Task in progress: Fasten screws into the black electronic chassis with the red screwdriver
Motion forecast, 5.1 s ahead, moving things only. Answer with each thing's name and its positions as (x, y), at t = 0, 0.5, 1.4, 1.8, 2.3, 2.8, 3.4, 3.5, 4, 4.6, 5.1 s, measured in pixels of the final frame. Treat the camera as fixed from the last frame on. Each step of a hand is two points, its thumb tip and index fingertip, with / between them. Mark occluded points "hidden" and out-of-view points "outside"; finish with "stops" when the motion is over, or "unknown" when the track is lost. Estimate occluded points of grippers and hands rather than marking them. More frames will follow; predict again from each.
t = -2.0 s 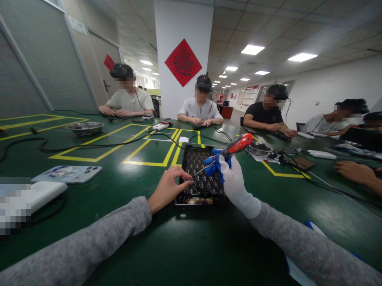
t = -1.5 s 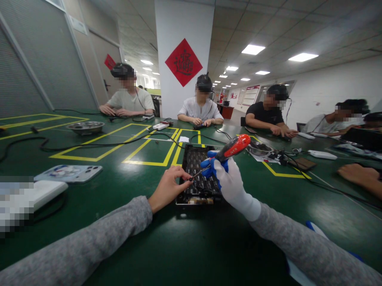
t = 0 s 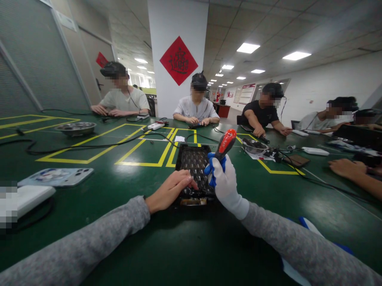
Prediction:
red and black screwdriver: (222, 153) (221, 153) (225, 149) (221, 148) (210, 145) (214, 146) stops
left hand: (191, 177)/(196, 190) (191, 177)/(199, 193) (194, 174)/(192, 179) (201, 179)/(195, 179) (200, 182)/(199, 184) (201, 184)/(200, 184) stops
right hand: (215, 160)/(212, 158) (215, 160)/(211, 159) (225, 150)/(217, 151) (205, 164)/(205, 151) (209, 154)/(204, 152) (212, 155)/(205, 153) stops

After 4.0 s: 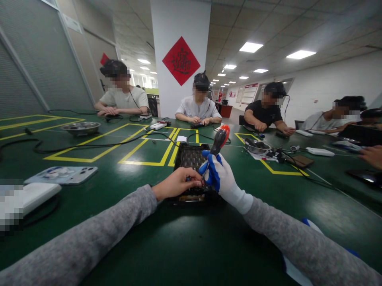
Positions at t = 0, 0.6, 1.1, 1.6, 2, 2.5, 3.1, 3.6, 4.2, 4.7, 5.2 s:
red and black screwdriver: (217, 146) (218, 147) (217, 147) (219, 148) (218, 148) (217, 147) (216, 147) (228, 146) (221, 151) (228, 149) (231, 150)
left hand: (203, 184)/(203, 186) (203, 185)/(202, 185) (203, 186)/(201, 185) (202, 184)/(203, 186) (202, 183)/(203, 185) (202, 184)/(204, 187) (203, 185)/(202, 184) (196, 168)/(192, 173) (194, 170)/(195, 171) (198, 179)/(196, 178) (196, 174)/(198, 176)
right hand: (214, 156)/(206, 154) (217, 156)/(208, 154) (215, 156)/(207, 153) (217, 155)/(207, 154) (217, 155)/(208, 154) (217, 155)/(207, 154) (217, 156)/(207, 154) (220, 152)/(217, 149) (215, 156)/(213, 154) (221, 154)/(216, 151) (223, 156)/(218, 151)

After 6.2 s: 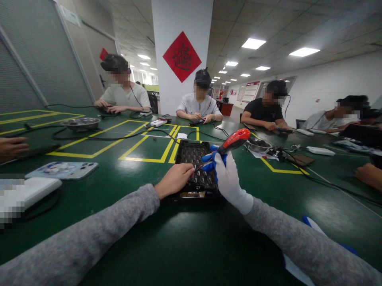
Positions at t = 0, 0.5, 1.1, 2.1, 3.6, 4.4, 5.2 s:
red and black screwdriver: (227, 146) (230, 143) (223, 149) (224, 149) (222, 147) (219, 145) (217, 144)
left hand: (195, 169)/(191, 177) (196, 168)/(192, 177) (200, 172)/(203, 186) (204, 181)/(201, 191) (206, 183)/(206, 184) stops
right hand: (218, 154)/(215, 148) (222, 151)/(217, 147) (221, 154)/(215, 157) (221, 155)/(216, 157) (219, 153)/(213, 153) (216, 154)/(208, 152) (216, 154)/(208, 153)

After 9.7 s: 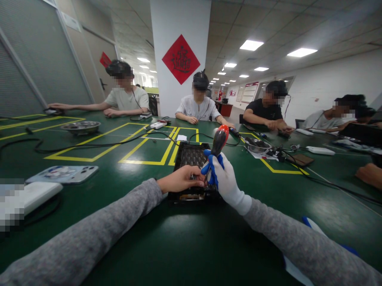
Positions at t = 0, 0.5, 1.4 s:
red and black screwdriver: (217, 147) (218, 147) (163, 157)
left hand: (205, 185)/(202, 186) (206, 181)/(205, 185) (162, 168)/(159, 176)
right hand: (215, 157)/(208, 154) (216, 155)/(211, 155) (210, 165)/(216, 167)

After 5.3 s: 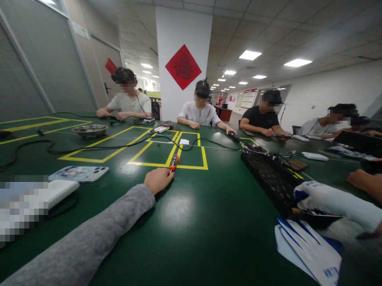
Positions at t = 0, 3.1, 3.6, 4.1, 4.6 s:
red and black screwdriver: (173, 165) (173, 163) (174, 164) (173, 164) (199, 146)
black electronic chassis: hidden (280, 181) (205, 179) (200, 186) (201, 187)
left hand: (175, 173)/(169, 179) (175, 170)/(169, 178) (174, 172)/(169, 179) (174, 172)/(169, 179) (197, 158)/(190, 167)
right hand: (302, 202)/(296, 197) (292, 170)/(294, 174) (224, 171)/(226, 175) (217, 173)/(223, 177) (202, 153)/(199, 157)

